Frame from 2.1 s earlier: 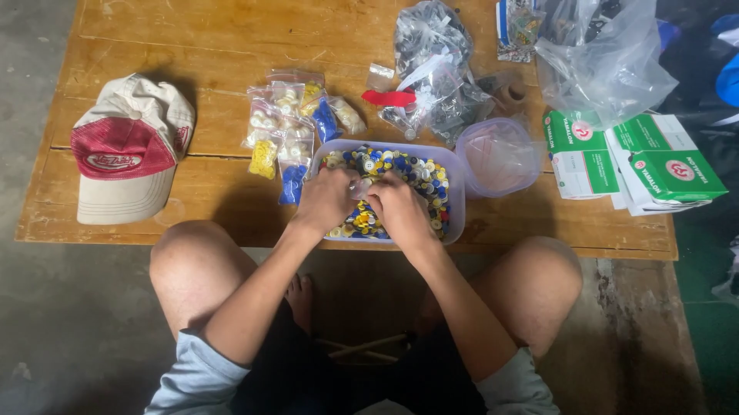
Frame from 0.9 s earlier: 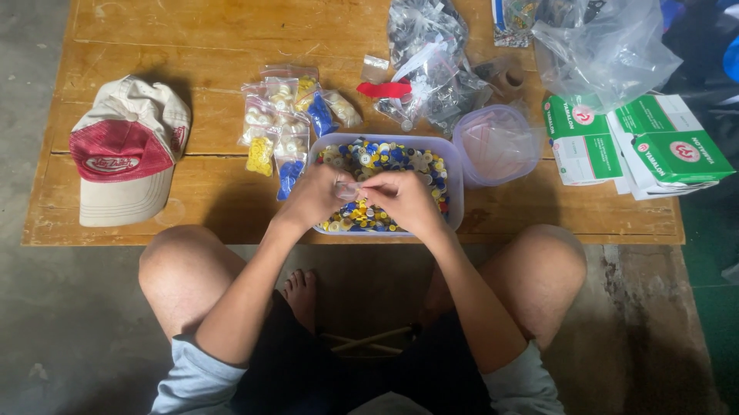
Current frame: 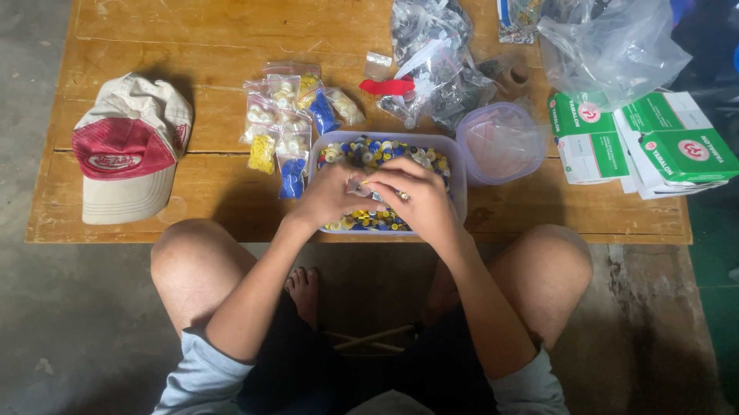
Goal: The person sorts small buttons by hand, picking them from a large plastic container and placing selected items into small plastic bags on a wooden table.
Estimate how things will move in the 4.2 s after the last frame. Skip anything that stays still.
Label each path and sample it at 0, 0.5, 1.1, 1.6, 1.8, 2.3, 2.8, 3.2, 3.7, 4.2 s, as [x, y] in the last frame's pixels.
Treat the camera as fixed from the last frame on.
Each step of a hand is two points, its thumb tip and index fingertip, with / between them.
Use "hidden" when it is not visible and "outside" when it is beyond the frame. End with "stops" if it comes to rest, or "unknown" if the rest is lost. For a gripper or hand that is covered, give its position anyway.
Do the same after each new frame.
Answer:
small clear plastic bag: [359, 187] [355, 182] [336, 159] [356, 194] [355, 195] [358, 200] [359, 191] [352, 183] [342, 175] [356, 185]
handful of yellow buttons: hidden hidden hidden hidden hidden [381, 170] [384, 179] [387, 185] stops
left hand: [382, 205]/[371, 197] [389, 197]/[385, 186] [346, 175]/[339, 139] [352, 202]/[362, 194] [350, 205]/[364, 194] [348, 205]/[371, 193] [348, 198]/[364, 193] [350, 190]/[372, 177] [354, 168]/[363, 165] [378, 177]/[391, 170]
right hand: [375, 182]/[367, 178] [378, 181]/[356, 168] [364, 204]/[361, 189] [371, 197]/[368, 199] [375, 184]/[366, 185] [388, 172]/[378, 163] [409, 157]/[404, 167] [394, 163]/[372, 165] [409, 162]/[400, 166] [395, 164]/[379, 163]

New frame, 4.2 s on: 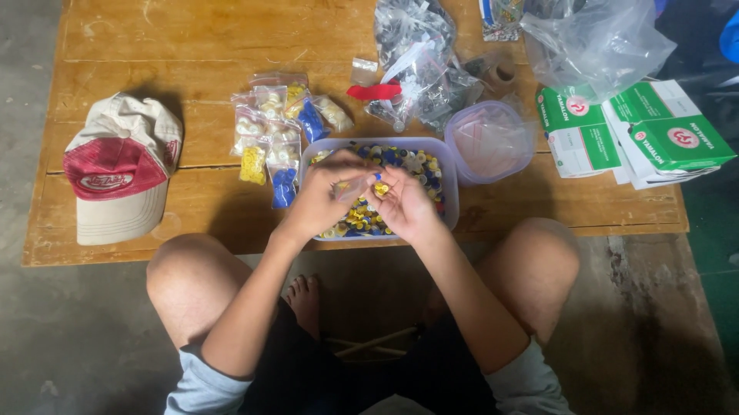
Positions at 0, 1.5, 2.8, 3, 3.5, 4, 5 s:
small clear plastic bag: [348, 189] [349, 206] [346, 204] [350, 208] [342, 196] [340, 183] [349, 214]
left hand: [368, 180]/[381, 173] [344, 222]/[359, 204] [348, 216]/[358, 210] [345, 220]/[355, 215] [356, 200]/[363, 194] [368, 185]/[371, 179] [345, 221]/[354, 219]
right hand: [387, 166]/[372, 166] [367, 216]/[367, 210] [371, 209]/[369, 206] [377, 202]/[371, 202] [378, 190]/[374, 191] [376, 175]/[369, 181] [383, 212]/[379, 207]

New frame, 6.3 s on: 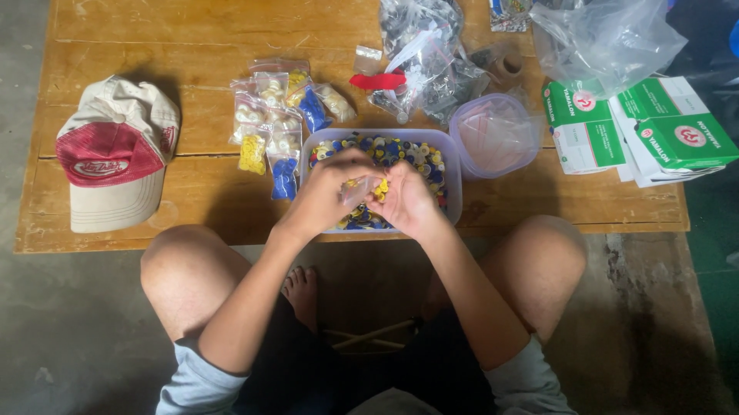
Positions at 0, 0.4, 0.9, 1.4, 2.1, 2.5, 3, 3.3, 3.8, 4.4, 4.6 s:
small clear plastic bag: [354, 191] [357, 194] [361, 192] [362, 196] [345, 191] [363, 203] [350, 195] [354, 209] [359, 206] [356, 189] [357, 189]
handful of yellow buttons: [381, 188] [385, 186] [378, 189] [379, 193] hidden hidden hidden hidden [401, 179] [431, 170] [439, 166]
left hand: [372, 183]/[385, 177] [370, 182]/[388, 181] [356, 186]/[378, 178] [356, 183]/[380, 183] [353, 191]/[363, 187] [351, 207]/[370, 199] [344, 206]/[360, 195] [357, 216]/[368, 209] [353, 216]/[364, 209] [361, 196]/[369, 191] [360, 195]/[370, 190]
right hand: [386, 168]/[380, 174] [385, 158]/[382, 168] [384, 159]/[359, 166] [383, 159]/[358, 168] [385, 205]/[382, 201] [387, 205]/[379, 199] [380, 204]/[375, 202] [376, 189]/[378, 184] [397, 158]/[384, 165] [421, 156]/[398, 133] [433, 146]/[419, 125]

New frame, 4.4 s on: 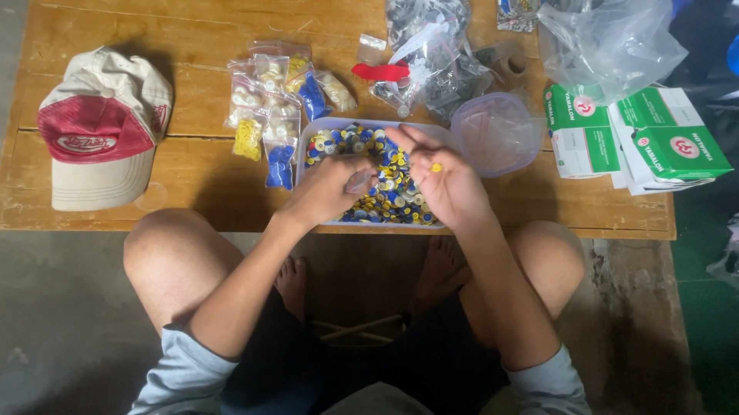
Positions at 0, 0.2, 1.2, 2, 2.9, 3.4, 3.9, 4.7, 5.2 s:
small clear plastic bag: [359, 182] [360, 182] [369, 188] [359, 167] [377, 186] [373, 180] [353, 167] [365, 174] [326, 159]
handful of yellow buttons: [436, 167] [444, 163] hidden [441, 172] hidden hidden hidden [392, 187] hidden
left hand: [364, 189]/[372, 184] [363, 189]/[373, 184] [367, 195]/[380, 182] [378, 164]/[381, 160] [362, 192]/[387, 179] [369, 188]/[384, 176] [377, 163]/[382, 159] [384, 174]/[391, 171] [349, 148]/[342, 163]
right hand: [428, 152]/[406, 127] [439, 143]/[427, 119] [407, 169]/[401, 153] [422, 142]/[425, 152] [402, 188]/[403, 174] [405, 175]/[401, 169] [381, 175]/[381, 170] [388, 153]/[389, 169] [396, 178]/[413, 198]

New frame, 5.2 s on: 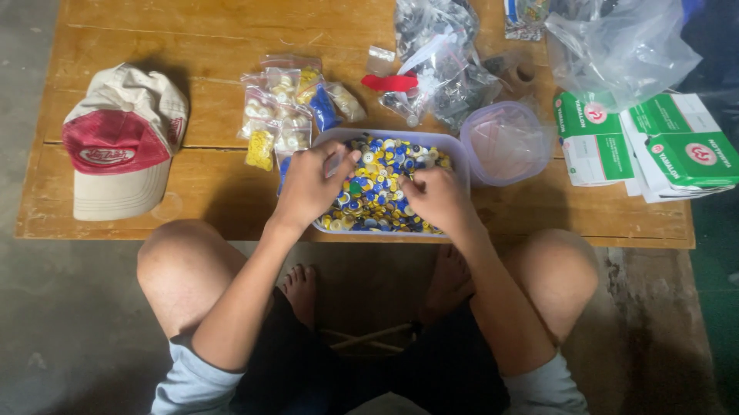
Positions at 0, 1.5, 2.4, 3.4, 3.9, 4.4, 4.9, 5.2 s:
small clear plastic bag: [333, 165] [362, 194] [372, 197] [377, 184] [361, 172] stops
left hand: [354, 154]/[348, 168] [366, 198]/[383, 185] [363, 205]/[384, 177] [362, 185]/[381, 174] [365, 176]/[376, 169] [366, 171]/[372, 162] [370, 174]/[379, 165] [380, 165]/[385, 153]
right hand: [401, 183]/[418, 203] [403, 193]/[395, 189] [410, 183]/[403, 175] [399, 176]/[400, 177] [428, 153]/[403, 146] [400, 193]/[387, 186] [392, 179]/[392, 175] [397, 174]/[393, 177]

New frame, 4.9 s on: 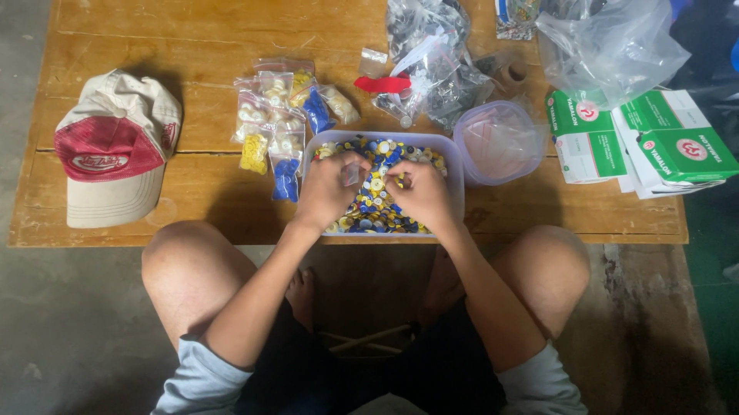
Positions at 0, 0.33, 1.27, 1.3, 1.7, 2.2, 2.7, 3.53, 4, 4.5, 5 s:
small clear plastic bag: [350, 174] [349, 170] [360, 188] [363, 191] [372, 195] [352, 175] [359, 187] [356, 180] [363, 178] stops
handful of yellow buttons: hidden hidden hidden hidden [425, 184] hidden hidden hidden hidden hidden [423, 169]
left hand: [364, 175]/[372, 166] [373, 166]/[377, 154] [347, 193]/[373, 179] [352, 196]/[375, 181] [360, 192]/[381, 191] [369, 162]/[381, 160] [351, 198]/[366, 171] [374, 179]/[367, 163] [365, 184]/[374, 145] [345, 192]/[368, 175] [354, 187]/[372, 173]
right hand: [386, 180]/[386, 176] [391, 175]/[386, 177] [409, 165]/[390, 168] [408, 164]/[388, 165] [416, 161]/[399, 149] [422, 156]/[424, 168] [379, 198]/[375, 194] [400, 179]/[395, 176] [401, 180]/[399, 172] [388, 181]/[384, 180] [422, 146]/[409, 151]

